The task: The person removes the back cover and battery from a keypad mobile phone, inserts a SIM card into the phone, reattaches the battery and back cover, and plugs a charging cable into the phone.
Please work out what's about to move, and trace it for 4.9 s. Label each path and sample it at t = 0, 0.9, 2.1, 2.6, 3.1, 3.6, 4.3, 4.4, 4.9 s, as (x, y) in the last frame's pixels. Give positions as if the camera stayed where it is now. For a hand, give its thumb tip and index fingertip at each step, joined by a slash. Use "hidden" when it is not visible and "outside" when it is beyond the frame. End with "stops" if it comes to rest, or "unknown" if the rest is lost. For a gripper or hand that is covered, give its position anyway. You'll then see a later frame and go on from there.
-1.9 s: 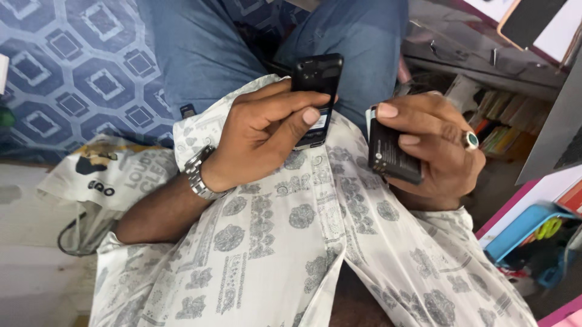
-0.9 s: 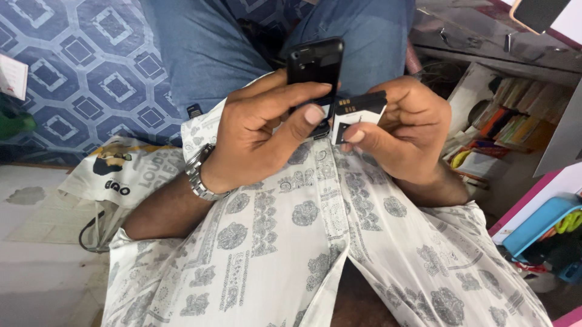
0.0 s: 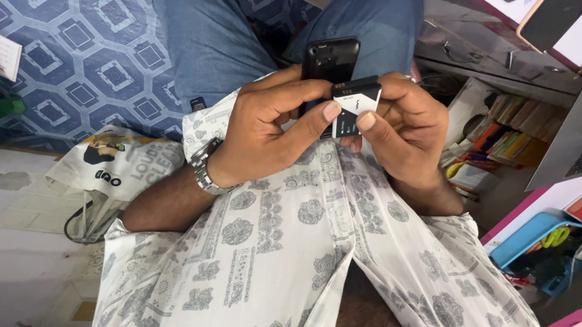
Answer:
black keypad mobile phone: (328, 77) (328, 81) (310, 99) (301, 105) (313, 102) (331, 86) (317, 82) (321, 84) (333, 91)
black phone battery: (356, 84) (359, 92) hidden hidden hidden (384, 110) (334, 120) (334, 122) (322, 127)
left hand: (335, 111)/(341, 93) (336, 121)/(341, 98) (311, 107)/(321, 97) (301, 108)/(312, 98) (308, 114)/(319, 75) (312, 98)/(321, 39) (294, 106)/(303, 32) (295, 107)/(303, 33) (306, 120)/(317, 46)

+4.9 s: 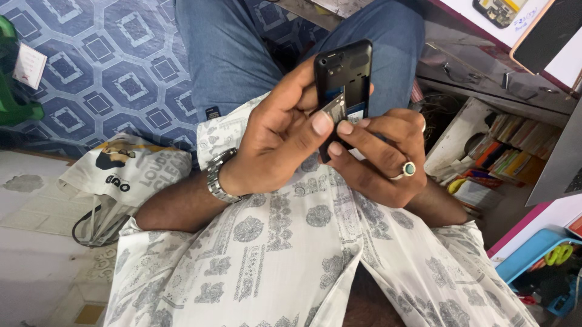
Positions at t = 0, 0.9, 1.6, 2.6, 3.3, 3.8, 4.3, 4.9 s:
black keypad mobile phone: (345, 94) (373, 111) (386, 120) (394, 120) (389, 106) (381, 99) (383, 96) (384, 87)
black phone battery: (334, 125) (342, 130) (352, 127) (349, 122) (344, 106) (336, 103) (337, 97) (340, 86)
left hand: (320, 118)/(332, 55) (348, 131)/(344, 88) (364, 128)/(345, 108) (363, 121)/(348, 106) (352, 105)/(330, 104) (351, 100)/(339, 95) (354, 92)/(342, 84) (359, 81)/(342, 78)
right hand: (320, 146)/(328, 148) (367, 143)/(370, 112) (371, 153)/(383, 119) (372, 151)/(390, 117) (366, 143)/(387, 114) (361, 140)/(374, 107) (360, 138)/(375, 103) (361, 130)/(376, 98)

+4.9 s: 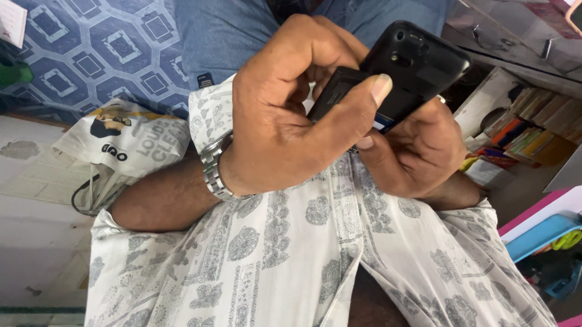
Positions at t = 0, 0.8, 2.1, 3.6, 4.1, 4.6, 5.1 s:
black keypad mobile phone: (402, 85) (424, 81) (440, 80) (426, 91) (428, 89) (424, 81) (448, 70)
black phone battery: (346, 98) (364, 99) (371, 118) (368, 112) (363, 108) (350, 93) (364, 93)
left hand: (372, 92)/(349, 87) (387, 97)/(364, 81) (382, 114)/(366, 104) (383, 101)/(360, 94) (379, 95)/(356, 90) (381, 85)/(358, 77) (398, 79)/(372, 67)
right hand: (370, 135)/(391, 99) (384, 133)/(413, 98) (399, 135)/(429, 93) (382, 147)/(414, 84) (380, 148)/(407, 88) (375, 143)/(392, 97) (419, 119)/(452, 60)

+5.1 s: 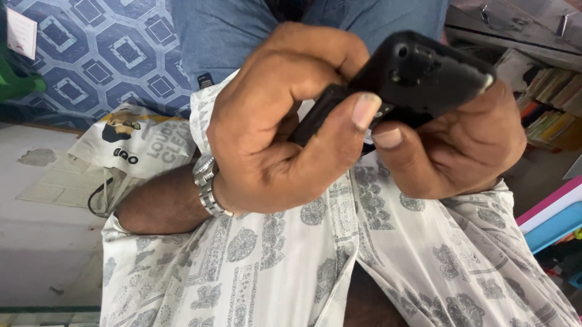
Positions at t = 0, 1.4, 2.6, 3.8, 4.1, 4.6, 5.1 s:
black keypad mobile phone: (411, 89) (405, 99) (394, 86) (395, 88) (423, 107) (440, 129) (434, 125)
black phone battery: (331, 116) (323, 124) (321, 112) (322, 115) (374, 129) hidden hidden
left hand: (360, 103)/(336, 94) (360, 112)/(334, 101) (355, 93)/(325, 93) (360, 100)/(335, 91) (360, 137)/(369, 101) (369, 158)/(403, 134) (353, 157)/(396, 134)
right hand: (394, 130)/(421, 76) (375, 137)/(393, 108) (384, 119)/(401, 96) (386, 115)/(403, 94) (406, 130)/(433, 94) (405, 155)/(440, 109) (402, 155)/(433, 116)

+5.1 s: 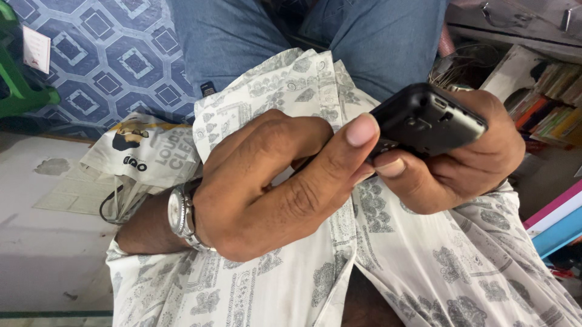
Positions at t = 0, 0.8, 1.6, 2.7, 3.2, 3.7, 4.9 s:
black keypad mobile phone: (415, 125) (416, 127) (409, 127) (409, 156) (407, 143) (409, 140) (352, 106)
left hand: (338, 158)/(366, 134) (356, 192)/(366, 129) (357, 186)/(366, 121) (341, 194)/(362, 163) (353, 201)/(363, 149) (351, 194)/(362, 143) (337, 166)/(309, 118)
right hand: (390, 155)/(418, 116) (391, 156)/(415, 112) (391, 155)/(409, 114) (379, 182)/(395, 117) (387, 174)/(417, 112) (387, 170)/(414, 111) (347, 114)/(341, 102)

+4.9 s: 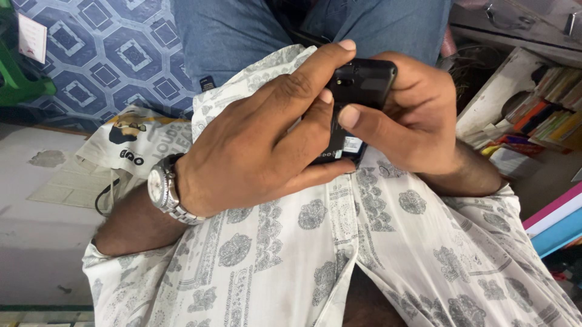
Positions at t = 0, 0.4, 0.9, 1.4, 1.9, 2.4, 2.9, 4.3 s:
black keypad mobile phone: (356, 104) (354, 96) (369, 75) (362, 85) (356, 85) (362, 104) (372, 134) (374, 63)
black phone battery: (332, 141) (330, 129) (339, 91) (331, 89) (324, 90) (332, 109) (343, 163) (355, 90)
left hand: (340, 165)/(313, 117) (343, 155)/(323, 105) (365, 126)/(356, 20) (348, 85)/(345, 51) (343, 85)/(340, 46) (356, 124)/(358, 56) (335, 201)/(373, 138) (360, 127)/(375, 46)
right hand: (351, 112)/(345, 101) (347, 92)/(344, 89) (365, 56)/(363, 54) (366, 71)/(366, 70) (369, 80)/(367, 80) (360, 105)/(363, 96) (369, 137)/(364, 120) (390, 82)/(417, 14)

